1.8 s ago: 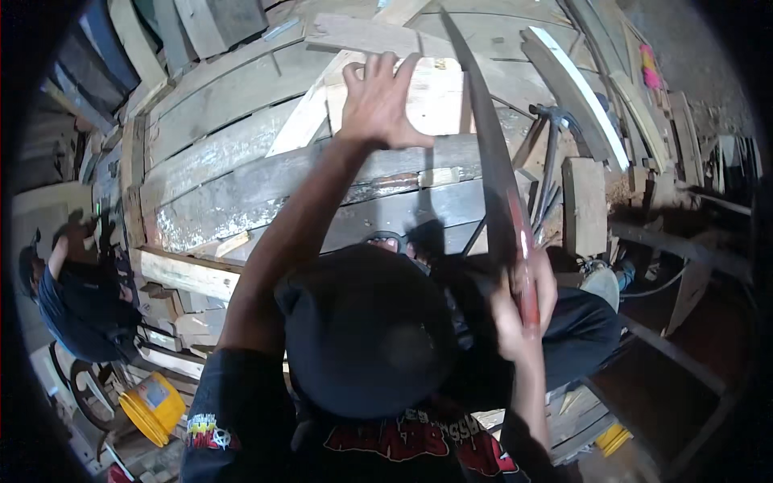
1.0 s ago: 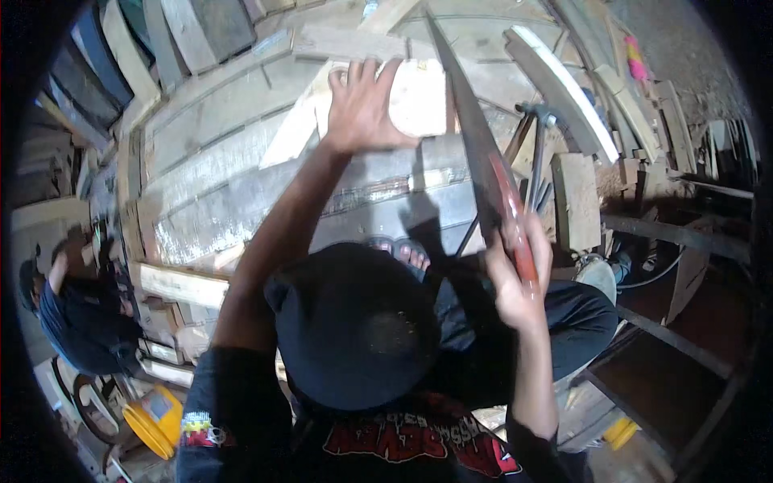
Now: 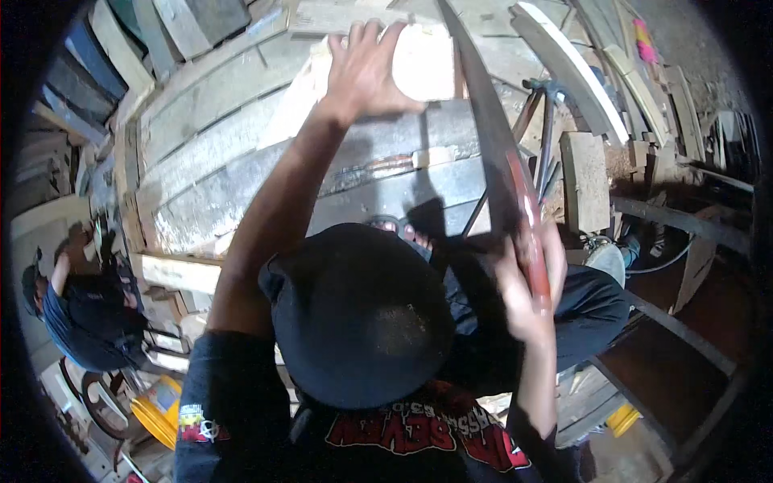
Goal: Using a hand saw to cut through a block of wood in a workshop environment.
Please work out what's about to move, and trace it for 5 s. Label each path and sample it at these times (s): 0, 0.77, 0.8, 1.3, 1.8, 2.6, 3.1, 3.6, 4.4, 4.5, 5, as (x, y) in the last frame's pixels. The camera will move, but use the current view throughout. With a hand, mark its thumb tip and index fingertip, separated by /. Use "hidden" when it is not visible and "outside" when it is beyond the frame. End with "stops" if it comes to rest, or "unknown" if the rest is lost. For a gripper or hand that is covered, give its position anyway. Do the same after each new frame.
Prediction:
hand saw with red-brown handle: (499, 151) (507, 171) (507, 164) (499, 83) (494, 64) (495, 60) (497, 72) (506, 69) (503, 68) (500, 63) (499, 94)
left hand: (430, 99)/(420, 20) (437, 116)/(424, 30) (433, 116)/(420, 30) (427, 117)/(412, 32) (434, 115)/(417, 32) (438, 115)/(408, 32) (435, 112)/(407, 30) (437, 112)/(410, 29) (440, 111)/(409, 29) (440, 111)/(409, 29) (435, 122)/(411, 36)
right hand: (514, 252)/(537, 238) (495, 293)/(513, 267) (491, 286)/(510, 253) (486, 160)/(499, 144) (499, 144)/(498, 158) (505, 144)/(510, 168) (509, 171)/(511, 188) (530, 151)/(541, 127) (520, 147)/(526, 148) (516, 141)/(520, 150) (503, 201)/(526, 225)

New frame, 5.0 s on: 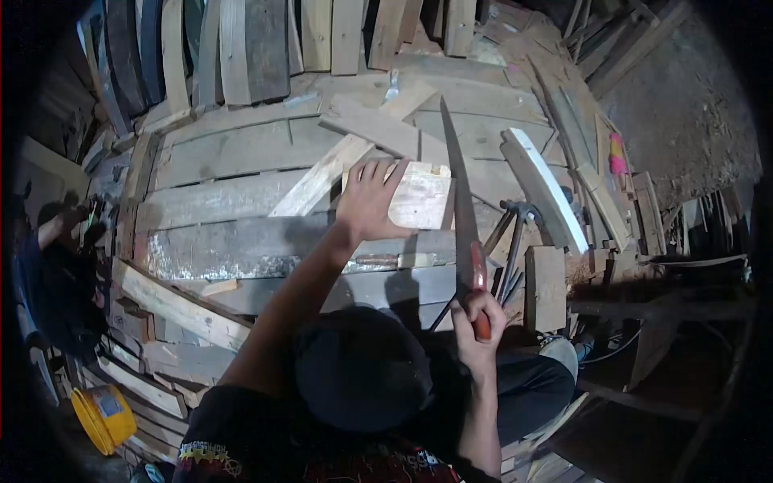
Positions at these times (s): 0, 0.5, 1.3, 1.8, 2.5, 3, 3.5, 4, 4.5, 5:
hand saw with red-brown handle: (465, 217) (469, 224) (479, 183) (473, 211) (472, 202) (487, 263) (470, 212) (478, 263) (483, 271) (479, 262)
left hand: (411, 232)/(407, 158) (407, 219)/(403, 147) (421, 217)/(416, 146) (417, 218)/(412, 147) (409, 217)/(402, 147) (413, 218)/(412, 147) (412, 216)/(404, 146) (407, 204)/(406, 137) (410, 197)/(409, 132) (417, 207)/(411, 136)
right hand: (458, 299)/(474, 317) (460, 303)/(478, 320) (477, 251)/(495, 262) (465, 287)/(481, 298) (462, 278)/(477, 288) (474, 362)/(501, 348) (454, 281)/(469, 284) (464, 356)/(478, 360) (472, 368)/(486, 366) (472, 347)/(487, 345)

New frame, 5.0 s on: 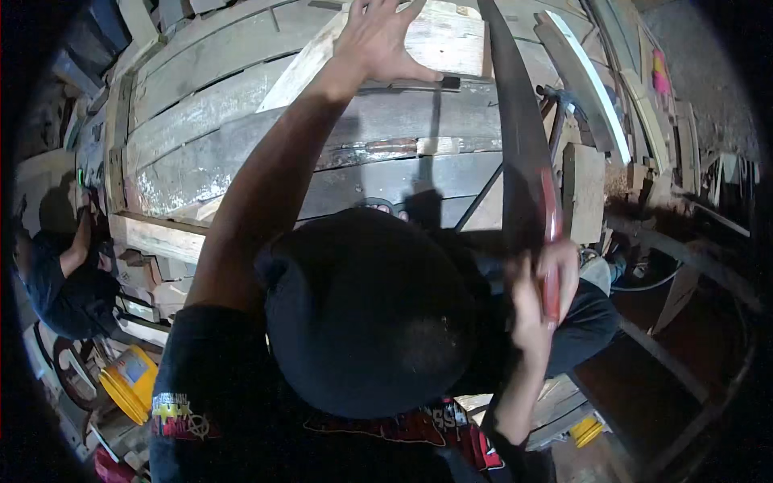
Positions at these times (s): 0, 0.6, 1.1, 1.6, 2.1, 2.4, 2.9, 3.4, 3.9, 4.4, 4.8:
hand saw with red-brown handle: (525, 151) (522, 170) (511, 144) (501, 91) (527, 76) (540, 182) (539, 208) (536, 200) (526, 175) (524, 159) (517, 65)
left hand: (440, 79)/outside (424, 86)/(422, 4) (429, 88)/(420, 4) (428, 97)/(423, 13) (430, 101)/(425, 15) (441, 96)/(439, 7) (437, 97)/(441, 12) (440, 105)/(439, 15) (428, 105)/(421, 15) (422, 88)/(415, 5) (419, 95)/(411, 12)
right hand: (513, 262)/(532, 262) (499, 290)/(518, 296) (505, 260)/(525, 265) (510, 183)/(532, 168) (515, 161)/(534, 159) (533, 301)/(543, 290) (500, 339)/(522, 343) (509, 334)/(531, 342) (502, 300)/(526, 298) (506, 283)/(527, 284) (504, 157)/(523, 151)

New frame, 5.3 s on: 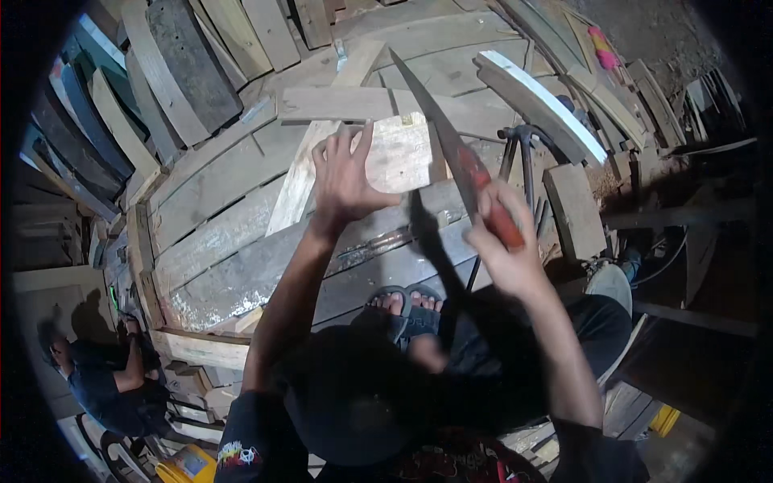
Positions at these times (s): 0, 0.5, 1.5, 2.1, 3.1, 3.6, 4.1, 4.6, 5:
hand saw with red-brown handle: (457, 151) (454, 131) (461, 116) (456, 154) (468, 133) (472, 122) (465, 141) (477, 181) (508, 237)
left hand: (399, 194)/(366, 119) (405, 208)/(374, 133) (412, 193)/(383, 115) (391, 185)/(363, 113) (407, 180)/(372, 104) (414, 186)/(388, 112) (419, 212)/(394, 136) (410, 205)/(387, 129) (408, 190)/(373, 112)
right hand: (479, 241)/(493, 227) (466, 202)/(475, 181) (479, 186)/(489, 170) (480, 240)/(491, 228) (490, 177)/(502, 166) (495, 158)/(499, 141) (492, 206)/(506, 199) (498, 248)/(512, 237) (519, 358)/(541, 350)

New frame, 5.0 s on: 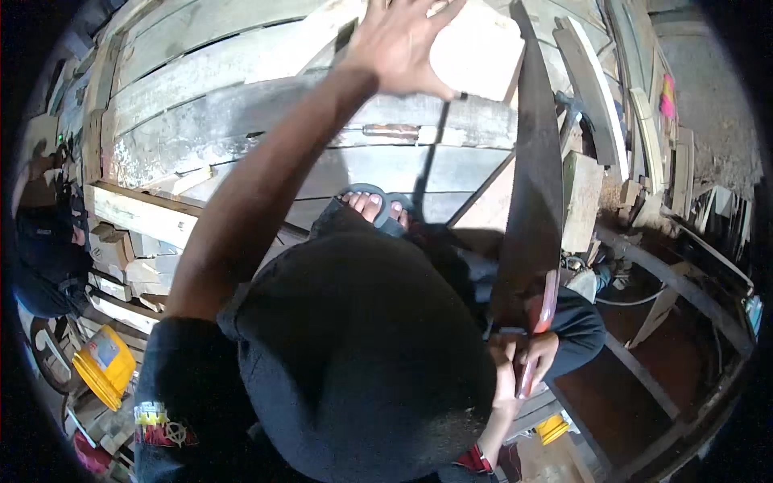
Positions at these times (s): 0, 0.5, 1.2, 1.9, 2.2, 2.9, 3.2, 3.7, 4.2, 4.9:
hand saw with red-brown handle: (535, 193) (537, 154) (542, 204) (598, 156) (579, 171) (586, 122) (584, 157) (564, 64) (560, 59) (536, 74)
left hand: (452, 92)/outside (442, 102)/(456, 10) (430, 93)/(445, 6) (427, 81)/outside (438, 87)/outside (440, 83)/outside (446, 85)/outside (443, 96)/(449, 7) (445, 96)/(444, 5) (443, 75)/outside
right hand: (499, 322)/(521, 322) (507, 288)/(522, 292) (479, 336)/(497, 336) (523, 244)/(569, 206) (546, 269)/(574, 233) (514, 237)/(548, 210) (567, 281)/(588, 252) (550, 137)/(559, 157) (532, 136)/(552, 145) (528, 164)/(549, 170)

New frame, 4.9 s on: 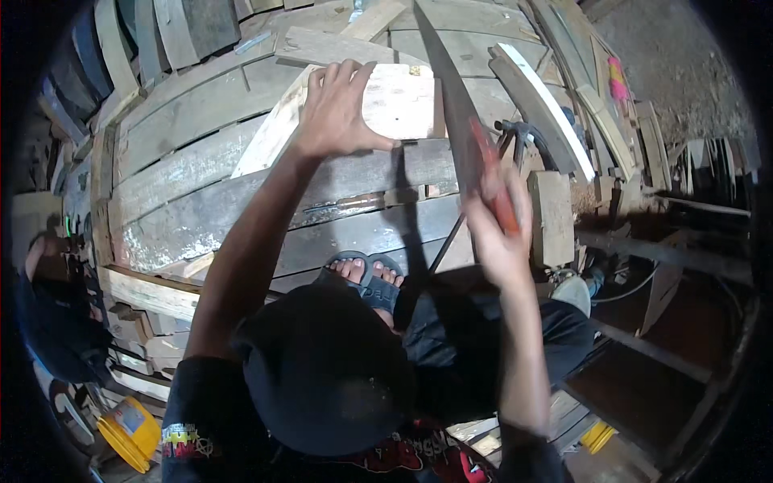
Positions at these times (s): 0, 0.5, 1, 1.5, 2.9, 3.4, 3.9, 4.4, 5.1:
hand saw with red-brown handle: (464, 121) (484, 144) (510, 192) (515, 167) (486, 158) (492, 134) (488, 115) (484, 126) (462, 172)
left hand: (394, 141)/(380, 60) (389, 117)/(367, 48) (397, 136)/(378, 58) (405, 171)/(388, 90) (391, 158)/(376, 77) (388, 157)/(377, 74) (390, 154)/(381, 71) (392, 140)/(378, 60) (379, 138)/(369, 59)
right hand: (474, 204)/(496, 204) (488, 230)/(508, 220) (513, 308)/(556, 251) (530, 200)/(529, 199) (500, 244)/(512, 227) (480, 219)/(489, 198) (469, 193)/(482, 181) (468, 209)/(487, 215) (456, 265)/(475, 258)

